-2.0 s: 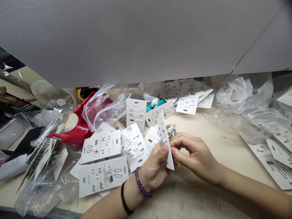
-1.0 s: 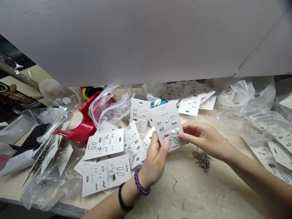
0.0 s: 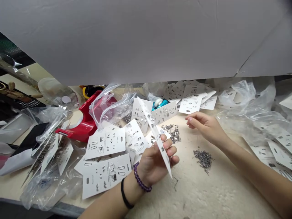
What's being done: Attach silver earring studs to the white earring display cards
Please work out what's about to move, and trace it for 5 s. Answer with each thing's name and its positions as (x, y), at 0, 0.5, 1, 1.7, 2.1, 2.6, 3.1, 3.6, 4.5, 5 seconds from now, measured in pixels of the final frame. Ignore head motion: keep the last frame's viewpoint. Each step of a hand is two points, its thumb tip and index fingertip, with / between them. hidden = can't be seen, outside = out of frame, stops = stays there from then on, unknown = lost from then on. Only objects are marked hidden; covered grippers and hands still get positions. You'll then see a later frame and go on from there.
white earring display card: (156, 136) (149, 142) (148, 143) (150, 141) (151, 141) (154, 140) (153, 139) (151, 143) (167, 151) (158, 142)
left hand: (163, 143)/(162, 139) (160, 142)/(162, 143) (159, 142)/(160, 143) (160, 142)/(161, 143) (160, 144)/(160, 143) (162, 144)/(162, 142) (163, 144)/(162, 141) (164, 146)/(162, 143) (174, 157)/(172, 152) (166, 150)/(164, 143)
right hand: (189, 118)/(186, 121) (175, 122)/(172, 123) (176, 124)/(174, 126) (176, 125)/(175, 126) (178, 121)/(177, 124) (174, 123)/(174, 127) (175, 122)/(175, 126) (169, 139)/(170, 146) (178, 150)/(182, 156) (172, 143)/(170, 150)

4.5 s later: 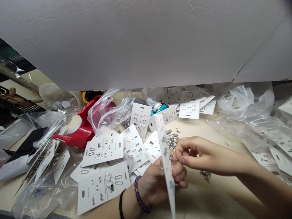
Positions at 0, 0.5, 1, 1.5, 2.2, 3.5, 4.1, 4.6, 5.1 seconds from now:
white earring display card: (166, 159) (157, 150) (159, 152) (157, 154) (161, 163) (165, 163) (157, 151) (164, 134) (167, 146)
left hand: (173, 166)/(171, 160) (164, 158)/(162, 150) (166, 158)/(163, 151) (168, 161)/(163, 151) (170, 165)/(167, 160) (171, 166)/(167, 160) (159, 155)/(159, 151) (165, 144)/(167, 143) (172, 155)/(175, 159)
right hand: (177, 159)/(181, 165) (171, 150)/(169, 158) (169, 151)/(168, 157) (170, 153)/(169, 159) (170, 160)/(174, 167) (175, 161)/(175, 168) (191, 141)/(190, 146) (188, 143)/(190, 147) (189, 149)/(187, 153)

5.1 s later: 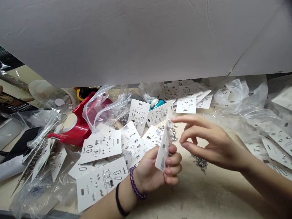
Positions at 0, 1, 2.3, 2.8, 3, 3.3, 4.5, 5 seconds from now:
white earring display card: (164, 140) (169, 178) (178, 186) (177, 186) (178, 184) (181, 184) (175, 141) hidden
right hand: (186, 142)/(183, 145) (174, 153)/(178, 158) (176, 158)/(173, 164) (178, 157)/(173, 162) (179, 158)/(174, 162) (180, 161)/(172, 163) (184, 139)/(170, 134) unknown

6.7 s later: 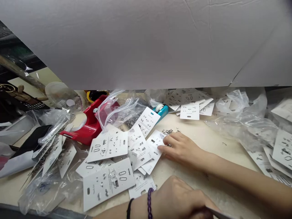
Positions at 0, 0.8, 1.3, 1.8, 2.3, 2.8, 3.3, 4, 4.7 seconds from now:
white earring display card: (219, 214) (239, 190) (166, 123) (166, 124) (168, 126) (174, 128) (179, 131) (182, 132) (176, 138)
white earring display card: (154, 148) (155, 137) stops
silver dangling earring stud: hidden hidden hidden hidden hidden hidden (195, 137) (192, 142) (187, 153)
left hand: (207, 213)/(220, 218) (209, 203)/(215, 202) (168, 141)/(164, 133) (168, 138)/(164, 132) (169, 139)/(165, 133) (174, 145)/(171, 137) (178, 150)/(176, 139) (180, 154)/(179, 142) (185, 154)/(174, 140)
right hand: (167, 150)/(162, 148) (147, 131)/(142, 128) (199, 145)/(194, 146) (202, 144)/(202, 148) (201, 138)/(199, 140) (200, 139)/(199, 142) (198, 138)/(195, 142) (194, 141)/(194, 149) (188, 151)/(192, 158)

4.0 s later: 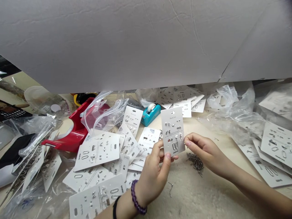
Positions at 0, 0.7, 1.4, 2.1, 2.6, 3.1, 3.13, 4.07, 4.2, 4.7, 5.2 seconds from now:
white earring display card: (173, 131) (167, 139) (162, 140) (156, 138) (157, 140) (156, 141) (156, 142) (157, 141) (157, 141) (154, 141) (161, 133)
silver dangling earring stud: (183, 142) (178, 153) hidden hidden hidden hidden hidden hidden hidden hidden hidden
left hand: (171, 155)/(170, 143) (176, 155)/(166, 141) (171, 151)/(167, 138) (158, 143)/(159, 144) (161, 148)/(168, 145) (160, 149)/(165, 147) (160, 148)/(164, 147) (160, 149)/(162, 144) (160, 150)/(163, 145) (156, 150)/(159, 145) (166, 143)/(168, 136)
right hand: (185, 140)/(186, 148) (179, 151)/(184, 158) (180, 139)/(178, 147) (175, 131)/(175, 134) (165, 150)/(165, 153) (164, 152)/(164, 154) (164, 152)/(163, 154) (164, 149)/(162, 150) (164, 151)/(161, 151) (162, 153)/(160, 152) (170, 144)/(168, 146)

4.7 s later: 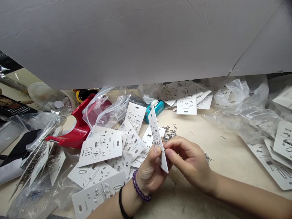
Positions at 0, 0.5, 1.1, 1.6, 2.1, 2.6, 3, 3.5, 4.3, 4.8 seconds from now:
white earring display card: (158, 139) (165, 131) (171, 123) (173, 124) (196, 133) (196, 133) (191, 131) (178, 130) (159, 128) (159, 131)
silver dangling earring stud: hidden hidden hidden (199, 145) (187, 146) (185, 148) hidden hidden hidden hidden
left hand: (160, 149)/(163, 143) (171, 141)/(172, 134) (175, 131)/(172, 120) (174, 142)/(174, 128) (182, 149)/(184, 142) (186, 150)/(187, 143) (181, 142)/(178, 136) (168, 134)/(170, 134) (162, 136)/(161, 133) (163, 137)/(162, 134)
right hand: (166, 152)/(164, 151) (174, 143)/(172, 145) (197, 157)/(195, 160) (201, 143)/(198, 145) (193, 147)/(187, 147) (193, 147)/(193, 148) (205, 129)/(205, 120) (202, 133)/(195, 131) (179, 126)/(175, 126) (181, 125)/(178, 126)

